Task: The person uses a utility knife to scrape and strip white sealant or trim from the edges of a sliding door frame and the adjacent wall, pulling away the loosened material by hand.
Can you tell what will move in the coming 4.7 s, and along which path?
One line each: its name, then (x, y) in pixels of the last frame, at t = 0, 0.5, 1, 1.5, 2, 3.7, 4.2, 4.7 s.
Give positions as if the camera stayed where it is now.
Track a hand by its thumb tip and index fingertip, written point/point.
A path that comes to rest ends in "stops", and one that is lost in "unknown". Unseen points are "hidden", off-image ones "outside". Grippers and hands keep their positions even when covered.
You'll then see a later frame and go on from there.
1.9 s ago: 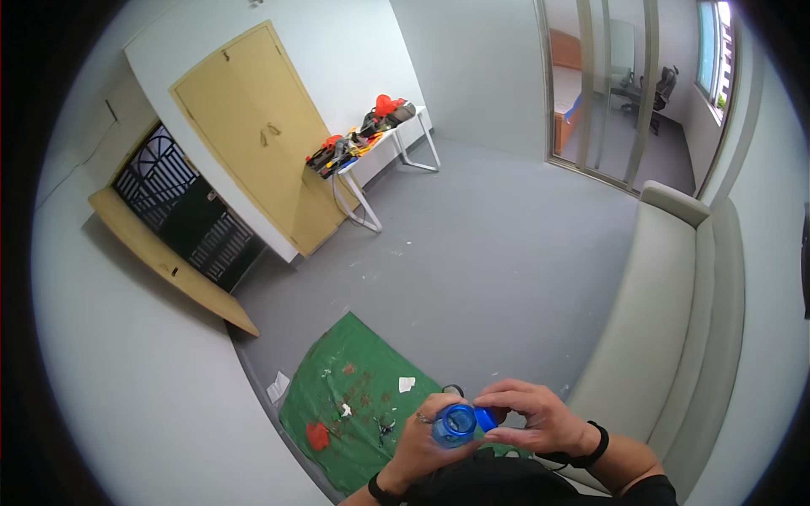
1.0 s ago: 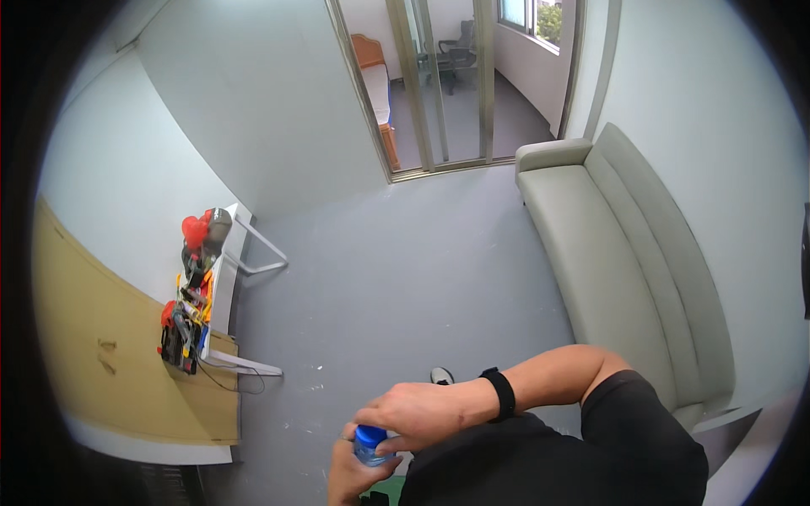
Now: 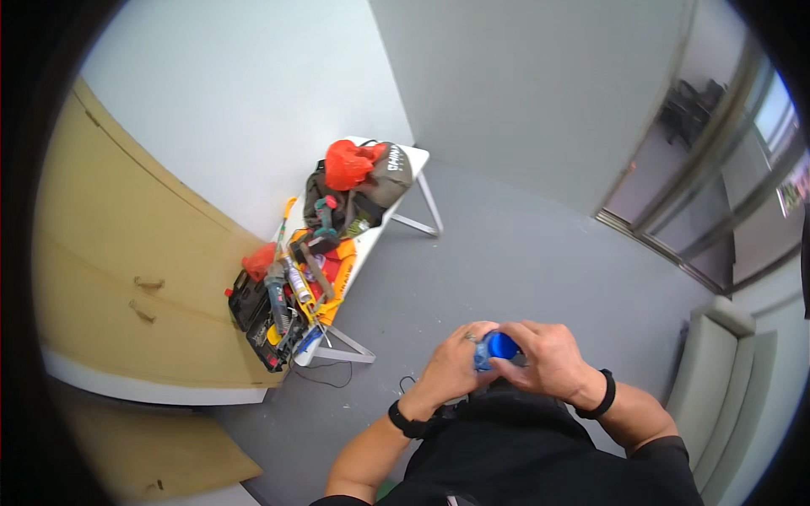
clear blue plastic bottle: (487, 355) (332, 222) (285, 212) (293, 215) (294, 209) stops
blue bottle cap: (502, 344) (310, 210) (271, 203) (281, 204) stops
left hand: (502, 362)/(494, 323) (341, 217)/(328, 213) (288, 204)/(275, 209) (290, 215)/(274, 218) (309, 324)/(310, 329) (462, 458)/(468, 460) (437, 462)/(440, 463) (391, 409)/(392, 412)
right hand: (500, 360)/(501, 333) (459, 233)/(460, 217) (541, 263)/(544, 267) (469, 215)/(478, 221) (504, 233)/(509, 238) (387, 320)/(393, 318) (447, 297)/(452, 295) (514, 295)/(520, 299)

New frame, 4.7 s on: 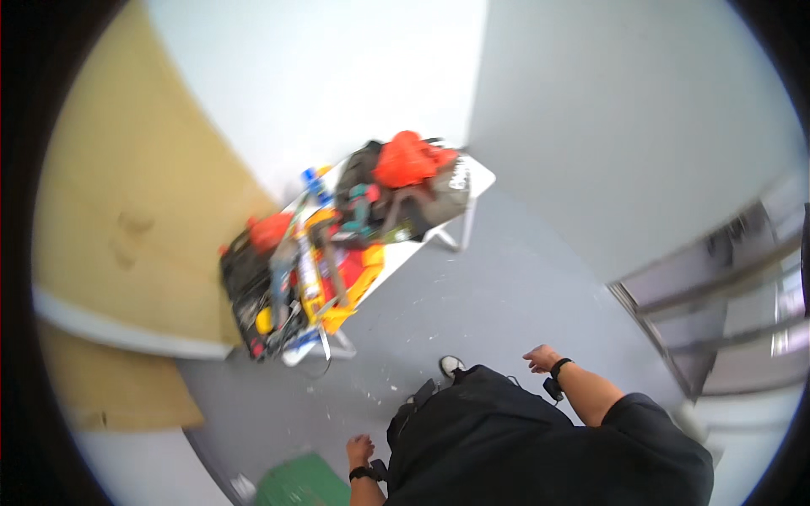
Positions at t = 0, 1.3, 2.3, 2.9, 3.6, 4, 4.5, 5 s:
metal-framed sliding glass door: (715, 304) (715, 304) (801, 243) (788, 221) (777, 252) (779, 240) (774, 220) (754, 221)
metal-framed sliding glass door: (725, 320) (725, 320) (725, 320) (725, 320) (763, 264) (775, 287) (775, 278) (773, 293)
left hand: (369, 436)/(370, 438) (486, 399)/(483, 391) (728, 272)/(726, 254) (743, 265)/(740, 248) (749, 293)/(750, 273) (753, 298)/(758, 281) (752, 294)/(759, 281) (757, 307)/(758, 286)
right hand: (521, 356)/(524, 359) (562, 462)/(557, 471) (645, 436)/(638, 436) (676, 420)/(673, 422) (748, 348)/(749, 351) (762, 344)/(764, 357) (764, 345)/(766, 350) (759, 352)/(760, 354)

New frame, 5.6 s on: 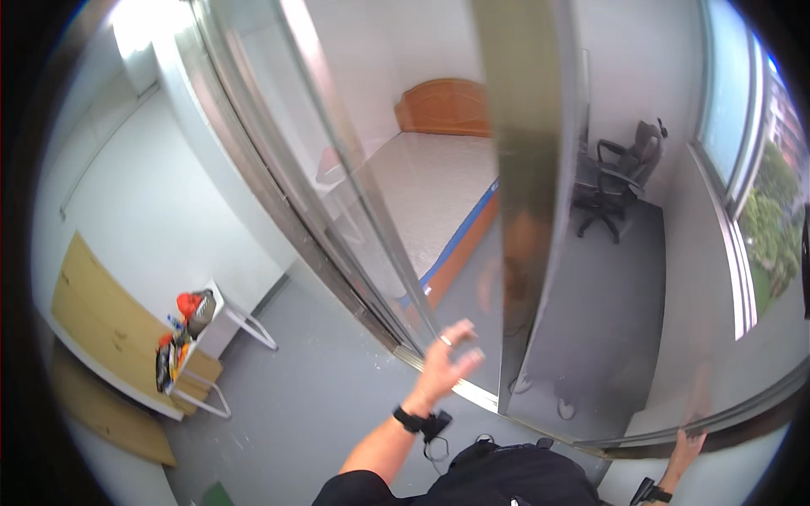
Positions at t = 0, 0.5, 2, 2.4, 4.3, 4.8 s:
metal-framed sliding glass door: (424, 202) (410, 161) (419, 275) stops
metal-framed sliding glass door: (639, 240) (675, 256) (729, 313) (721, 310) (745, 127) (662, 98)
left hand: (471, 351)/(463, 323) (325, 222)/(336, 218) (365, 257)/(365, 251) (367, 258)/(358, 253) unknown
right hand: (682, 432)/(703, 417) (687, 428)/(706, 423) (730, 442)/(737, 448) (731, 440)/(736, 450) (728, 423)/(739, 427) (670, 420)/(688, 418)

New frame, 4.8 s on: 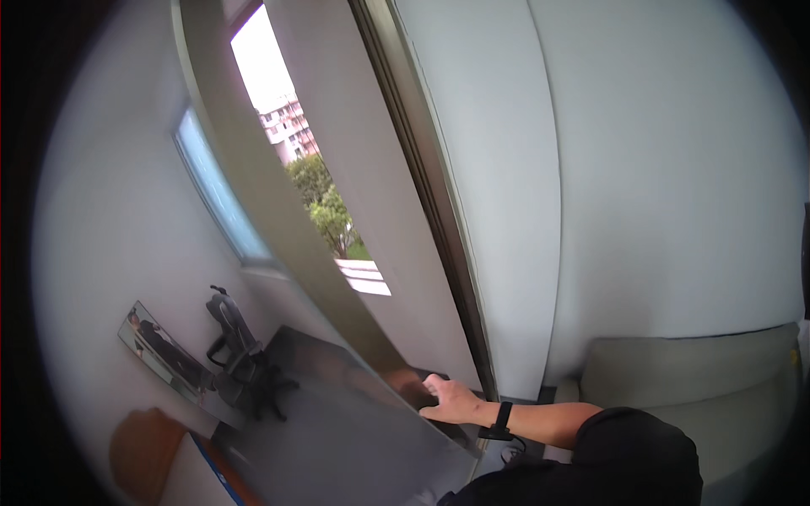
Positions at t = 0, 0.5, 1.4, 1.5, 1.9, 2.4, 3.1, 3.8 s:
metal-framed sliding glass door: (177, 316) (187, 498) outside stops
right hand: (424, 409)/(429, 385) (379, 493)/(371, 476) outside outside outside unknown

